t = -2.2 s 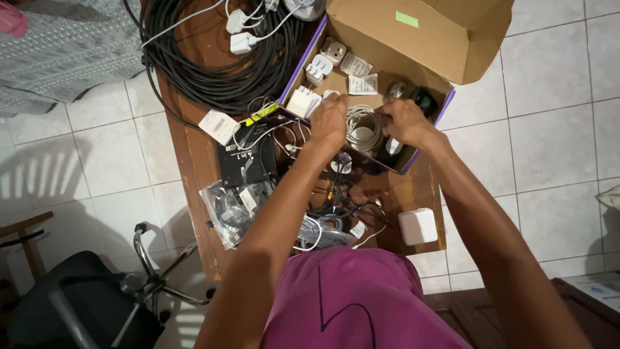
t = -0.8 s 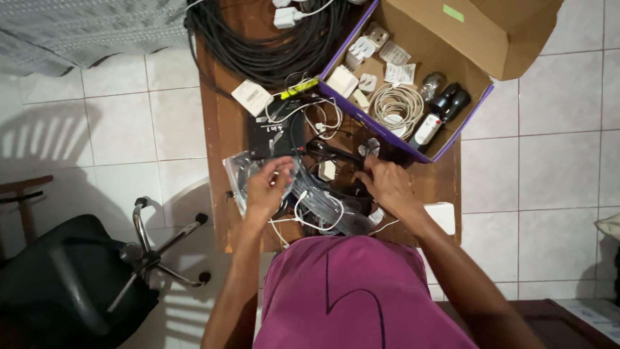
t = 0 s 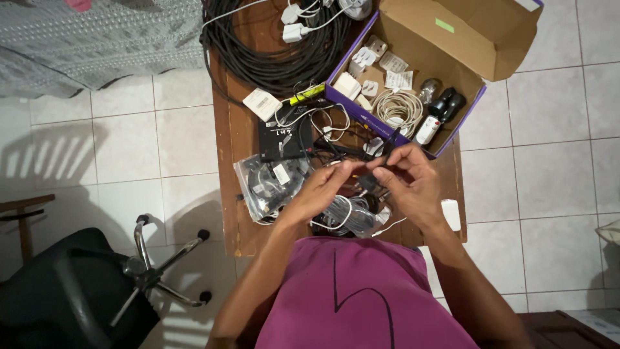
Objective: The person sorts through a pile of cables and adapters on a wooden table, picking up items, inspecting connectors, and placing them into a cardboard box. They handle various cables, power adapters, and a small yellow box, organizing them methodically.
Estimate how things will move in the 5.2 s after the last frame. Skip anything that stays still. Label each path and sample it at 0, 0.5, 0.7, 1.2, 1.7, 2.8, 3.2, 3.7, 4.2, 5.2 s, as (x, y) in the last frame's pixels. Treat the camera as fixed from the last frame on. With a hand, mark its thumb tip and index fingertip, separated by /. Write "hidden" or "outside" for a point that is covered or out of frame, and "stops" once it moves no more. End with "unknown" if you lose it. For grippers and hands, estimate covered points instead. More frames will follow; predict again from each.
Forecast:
black power cord with plug: (374, 174) (370, 195) (353, 169) (283, 168) (345, 177) (343, 170) (340, 163) (344, 153) (345, 152) (352, 147)
left hand: (349, 163)/(367, 165) (363, 203)/(381, 183) (354, 193)/(351, 181) (267, 102)/(287, 75) (334, 161)/(356, 190) (341, 154)/(357, 177) (318, 138)/(328, 160) (316, 125)/(323, 139) (313, 127)/(323, 141) (317, 129)/(325, 156)
right hand: (377, 169)/(387, 163) (387, 150)/(387, 135) (375, 146)/(373, 144) (331, 242)/(324, 227) (379, 157)/(378, 159) (402, 137)/(393, 152) (392, 134)/(381, 144) (376, 143)/(367, 147) (374, 142)/(363, 143) (363, 153)/(353, 154)

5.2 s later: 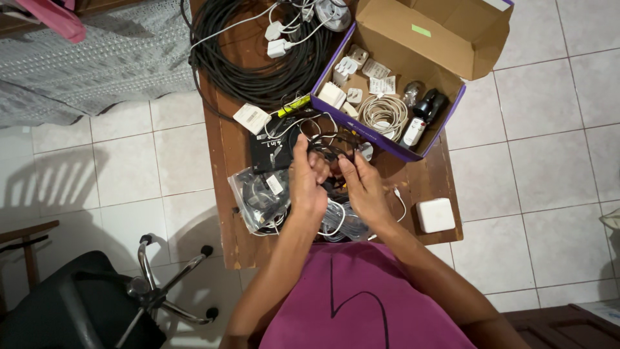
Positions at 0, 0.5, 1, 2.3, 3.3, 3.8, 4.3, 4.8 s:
black power cord with plug: (331, 153) (345, 164) (419, 173) (420, 170) (411, 165) stops
cream plug adapter: (326, 175) (326, 175) (326, 175) (326, 175) (325, 173) (365, 120) (362, 52) (328, 139)
left hand: (298, 138)/(308, 164) (323, 150)/(339, 165) (392, 183)/(386, 175) (313, 171)/(312, 167) (304, 186)/(305, 179) (333, 168)/(332, 151) (329, 163)/(330, 154) (327, 118)/(332, 118)
right hand: (343, 159)/(335, 159) (363, 164)/(361, 162) (432, 166)/(433, 174) (431, 156)/(431, 153) (324, 185)/(323, 164) (360, 133)/(367, 107) (364, 63)/(360, 36) (344, 110)/(338, 97)

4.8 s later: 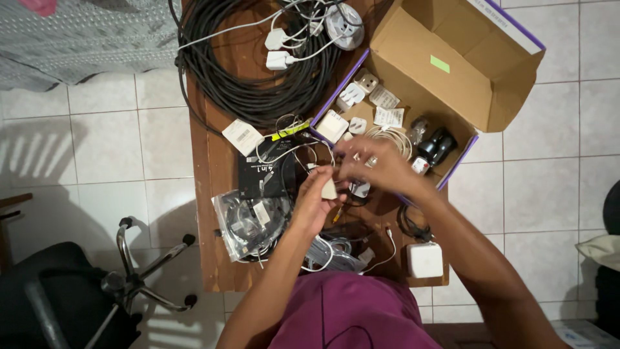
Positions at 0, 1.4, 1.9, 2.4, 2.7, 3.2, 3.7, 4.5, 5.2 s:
cream plug adapter: (328, 188) (328, 167) (327, 174) (327, 177) (328, 178) (328, 179) (329, 182) stops
left hand: (330, 171)/(335, 169) (349, 157)/(349, 157) (347, 165)/(348, 164) (347, 169)/(347, 168) (347, 171)/(348, 170) (348, 172)/(350, 172) (347, 176)/(348, 175) stops
right hand: (350, 167)/(345, 153) (371, 106)/(373, 99) (358, 109)/(358, 99) (362, 114)/(367, 105) (366, 114)/(371, 112) (358, 112)/(368, 104) (347, 108)/(349, 103) (356, 105)/(357, 101) (366, 117)/(365, 108)

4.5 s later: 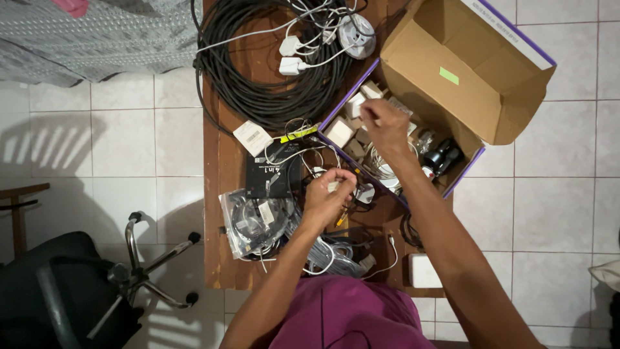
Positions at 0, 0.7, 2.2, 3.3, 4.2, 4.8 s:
cream plug adapter: (334, 186) (331, 185) (333, 183) (352, 112) (349, 106) (349, 106)
white three-pin plug: (365, 193) (365, 193) (365, 193) (365, 193) (359, 197) (383, 174)
left hand: (353, 181)/(353, 181) (349, 179)/(350, 180) (323, 158)/(341, 159) (326, 188)/(336, 182) (304, 234)/(308, 223) (319, 239)/(324, 228)
right hand: (361, 109)/(362, 105) (371, 122)/(371, 114) (369, 140)/(368, 124) (364, 124)/(352, 104) (363, 208)/(365, 203) (393, 187)/(391, 185)

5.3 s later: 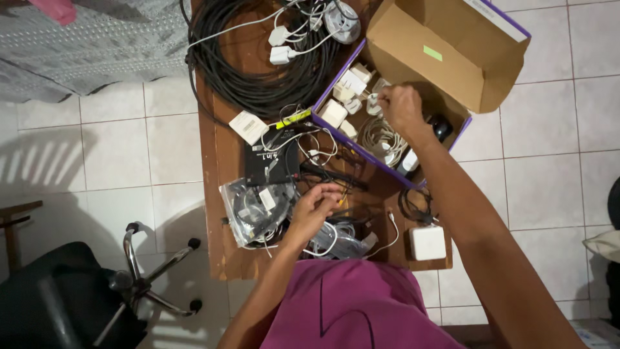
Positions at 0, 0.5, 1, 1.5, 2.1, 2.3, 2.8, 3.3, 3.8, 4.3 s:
black strap-like device with USB cable: (334, 175) (334, 175) (334, 175) (330, 180) (333, 186) (337, 199) (345, 197) (334, 173) (310, 168) (320, 171)
small packet with printed label: (388, 102) (387, 98) (398, 110) stops
left hand: (333, 196)/(338, 189) (341, 193)/(343, 186) (298, 197)/(301, 188) (298, 213)/(300, 202) (324, 219)/(317, 198) (336, 222)/(328, 194) (350, 215)/(359, 203) (336, 188)/(349, 178) (296, 184)/(312, 175) (299, 178)/(315, 168)
right hand: (378, 102)/(379, 98) (386, 105)/(392, 92) (387, 121)/(388, 113) (338, 197)/(339, 187) (342, 188)/(337, 183) (347, 197)/(339, 195) (389, 168)/(381, 179) (342, 225)/(341, 204) (333, 236)/(331, 218) (365, 204)/(351, 185)

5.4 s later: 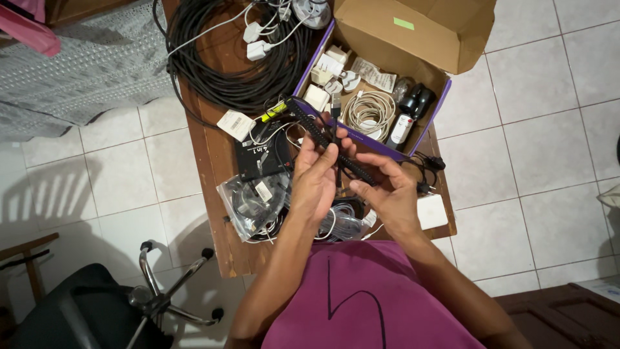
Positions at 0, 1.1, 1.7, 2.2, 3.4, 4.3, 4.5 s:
black strap-like device with USB cable: (329, 145) (325, 151) (328, 152) (328, 164) (408, 212) (386, 192) (383, 188)
grey cable in clear bag: (341, 223) (341, 223) (341, 223) (341, 223) (311, 204) (297, 206) (292, 207)
thin white charging cable: (374, 231) (374, 231) (374, 231) (374, 231) (374, 231) (369, 200) (367, 202)
left hand: (334, 146)/(327, 120) (318, 144)/(312, 119) (321, 147)/(317, 127) (331, 148)/(326, 127) (377, 213)/(377, 182) (355, 227)/(346, 196) (349, 229)/(340, 198)
right hand: (353, 184)/(358, 156) (369, 187)/(375, 161) (373, 177)/(376, 163) (360, 204)/(359, 182) (406, 216)/(404, 209) (388, 205)/(403, 182) (385, 202)/(388, 188)

